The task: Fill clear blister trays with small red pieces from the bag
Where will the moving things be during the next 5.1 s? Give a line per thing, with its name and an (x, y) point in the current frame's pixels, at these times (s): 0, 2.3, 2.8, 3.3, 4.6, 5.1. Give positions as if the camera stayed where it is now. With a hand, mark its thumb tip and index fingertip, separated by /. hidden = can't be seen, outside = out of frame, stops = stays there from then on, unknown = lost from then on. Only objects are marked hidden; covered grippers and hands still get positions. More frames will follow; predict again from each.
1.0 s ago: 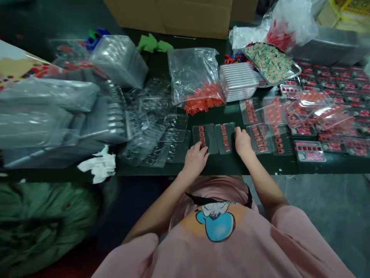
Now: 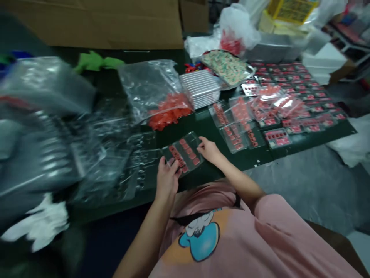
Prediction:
clear blister tray: hidden (151, 168) (186, 153) (191, 155) stops
left hand: (178, 160)/(166, 155) (144, 170)/(147, 165) (189, 172)/(191, 171) (174, 145)/(175, 143) (184, 144)/(181, 144) (181, 139)/(180, 137)
right hand: (200, 149)/(199, 138) (212, 122)/(206, 119) (193, 150)/(188, 144) (179, 126)/(174, 123) (183, 148)/(182, 145) (197, 136)/(195, 135)

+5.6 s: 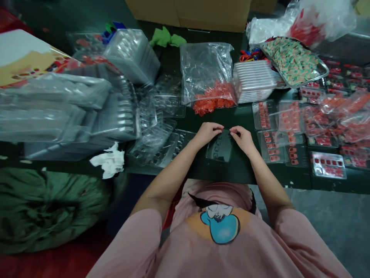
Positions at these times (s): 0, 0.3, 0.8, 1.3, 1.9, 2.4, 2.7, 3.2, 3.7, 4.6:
small red piece: hidden hidden hidden hidden hidden hidden hidden (214, 121) (216, 128) (216, 129)
left hand: (222, 132)/(225, 130) (222, 133)/(227, 133) (221, 133)/(225, 132) (222, 135)/(226, 135) (220, 139)/(222, 137) (181, 153)/(184, 150) (193, 145)/(196, 143) (213, 123)/(213, 119) (215, 128)/(214, 125) (215, 132)/(212, 126)
right hand: (232, 133)/(229, 132) (232, 133)/(229, 132) (232, 132)/(230, 132) (232, 132)/(230, 132) (199, 127)/(194, 127) (196, 124)/(193, 121) (215, 114)/(211, 110) (215, 125)/(216, 119) (220, 130)/(217, 129) (220, 131)/(217, 125)

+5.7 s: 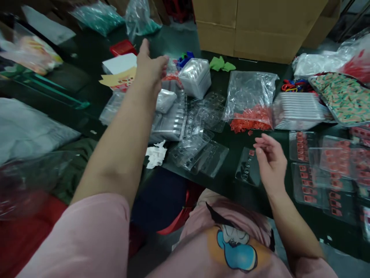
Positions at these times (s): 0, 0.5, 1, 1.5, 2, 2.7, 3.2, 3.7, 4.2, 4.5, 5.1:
small red pieces: hidden hidden hidden hidden hidden hidden (251, 147) (251, 148) (254, 149) (263, 149) (254, 151)
right hand: (260, 150)/(263, 135) (233, 218)/(272, 159) unknown

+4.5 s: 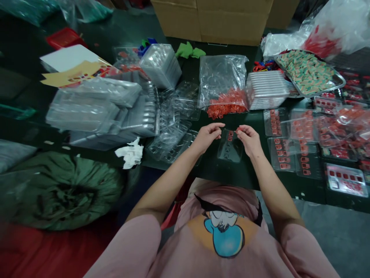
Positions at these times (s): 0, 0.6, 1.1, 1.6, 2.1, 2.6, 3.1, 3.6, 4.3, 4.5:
small red pieces: (238, 130) (230, 134) (230, 137) (231, 140) (226, 141) (226, 142) (228, 143) (228, 148) (225, 147) (228, 147)
left hand: (223, 132)/(225, 127) (225, 137)/(228, 139) (224, 137)/(226, 139) (219, 140)/(223, 139) (228, 143)/(227, 143) (227, 145)/(228, 141) (230, 146)/(228, 145) (219, 153)/(219, 153) (165, 85)/(165, 85) (229, 155)/(234, 146)
right hand: (238, 131)/(240, 128) (229, 138)/(229, 132) (230, 138)/(226, 137) (233, 139)/(232, 137) (228, 144)/(229, 141) (227, 145)/(230, 141) (229, 145)/(232, 143) (229, 154)/(230, 148) (229, 150)/(231, 144) (228, 153)/(231, 147)

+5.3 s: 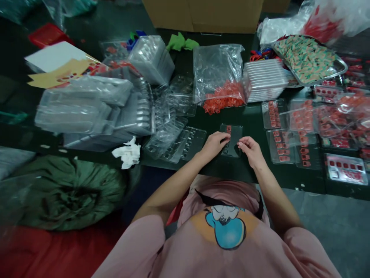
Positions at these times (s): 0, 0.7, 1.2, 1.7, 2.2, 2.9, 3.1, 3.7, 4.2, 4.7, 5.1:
small red pieces: (239, 144) (227, 132) stops
small red piece: hidden hidden hidden (222, 124) (228, 141) (229, 142) (228, 138) (229, 135) stops
small red piece: hidden hidden hidden hidden hidden hidden hidden (220, 115) (225, 139) (223, 145) (229, 143)
left hand: (228, 141)/(231, 137) (229, 140)/(232, 139) (221, 131)/(223, 128) (223, 125)/(222, 124) (229, 141)/(229, 136) (230, 145)/(231, 144) (230, 145)/(231, 145) (218, 131)/(217, 132) (223, 142)/(226, 138) (222, 146)/(226, 144) (228, 146)/(231, 143)
right hand: (238, 143)/(240, 142) (236, 128)/(234, 127) (217, 115)/(216, 113) (221, 131)/(224, 127) (227, 139)/(230, 142) (235, 143)/(235, 140) (233, 135)/(232, 132) (219, 117)/(221, 115) (227, 138)/(226, 140) (241, 138)/(238, 141) (274, 201)/(271, 203)

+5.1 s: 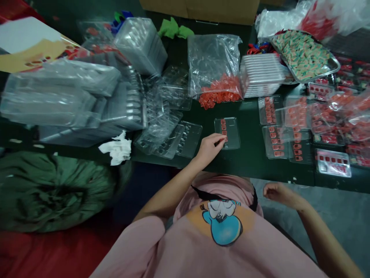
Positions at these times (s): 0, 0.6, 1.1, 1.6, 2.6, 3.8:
right hand: (268, 194)/(265, 196) (267, 189)/(260, 190) (252, 177)/(246, 177) (234, 139)/(227, 136) (233, 136)/(230, 135) (235, 134)/(232, 129)

